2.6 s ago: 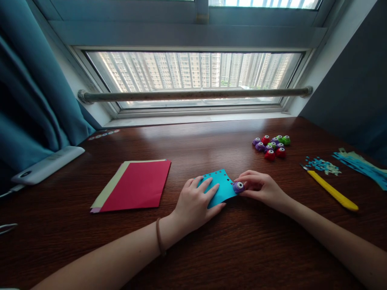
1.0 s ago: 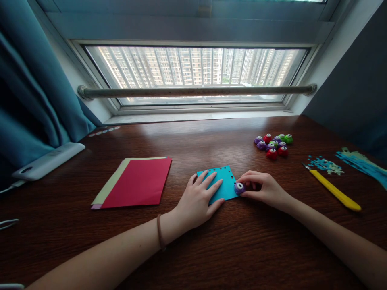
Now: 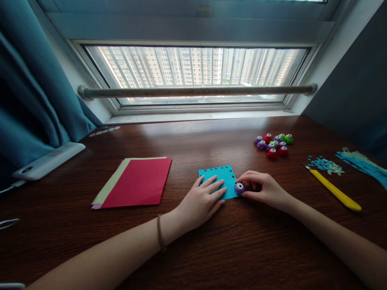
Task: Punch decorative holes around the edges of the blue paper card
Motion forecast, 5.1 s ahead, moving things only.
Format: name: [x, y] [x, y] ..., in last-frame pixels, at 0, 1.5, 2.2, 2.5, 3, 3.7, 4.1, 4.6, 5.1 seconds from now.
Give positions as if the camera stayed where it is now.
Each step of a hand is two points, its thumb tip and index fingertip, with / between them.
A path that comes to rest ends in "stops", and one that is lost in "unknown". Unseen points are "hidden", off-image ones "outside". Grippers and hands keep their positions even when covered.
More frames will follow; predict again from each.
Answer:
left hand: [224, 201]/[229, 191] [223, 202]/[227, 183] [223, 202]/[228, 184] [223, 202]/[228, 184] [223, 202]/[228, 184] [223, 201]/[227, 181] [224, 201]/[229, 181] [237, 211]/[241, 184] [247, 214]/[248, 189]
right hand: [243, 194]/[237, 186] [242, 194]/[237, 185] [242, 195]/[236, 185] [242, 195]/[237, 185] [241, 195]/[237, 183] [243, 190]/[235, 176] [243, 179]/[238, 168] [234, 182]/[233, 169] [239, 181]/[234, 169]

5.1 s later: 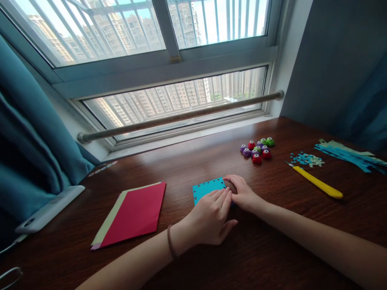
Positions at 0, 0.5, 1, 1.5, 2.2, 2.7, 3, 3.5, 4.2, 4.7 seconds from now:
purple craft punch: [230, 198] [230, 197] [230, 197] [230, 198] [236, 167] [248, 161] [253, 157] stops
left hand: [236, 223]/[235, 198] [237, 221]/[234, 193] [231, 212]/[225, 183] [218, 226]/[222, 208] stops
right hand: [229, 192]/[224, 180] [229, 192]/[223, 183] [229, 200]/[228, 176] [234, 203]/[225, 185] [239, 170]/[237, 166] [249, 163]/[250, 160] [250, 160]/[253, 154] [234, 186]/[235, 185] [289, 137]/[290, 135] [327, 123]/[330, 122]

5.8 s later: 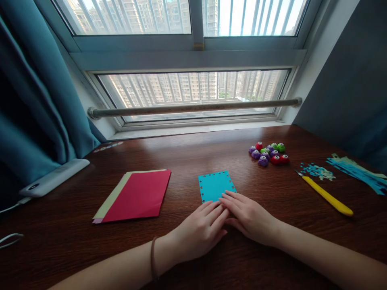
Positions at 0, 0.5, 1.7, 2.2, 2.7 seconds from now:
blue paper card: [217, 187] [232, 193] [259, 187] stops
left hand: [225, 229]/[231, 212] [225, 270]/[236, 246] outside outside/[263, 284] outside
right hand: [228, 220]/[219, 204] [232, 214]/[238, 213] [219, 289]/[209, 279] unknown

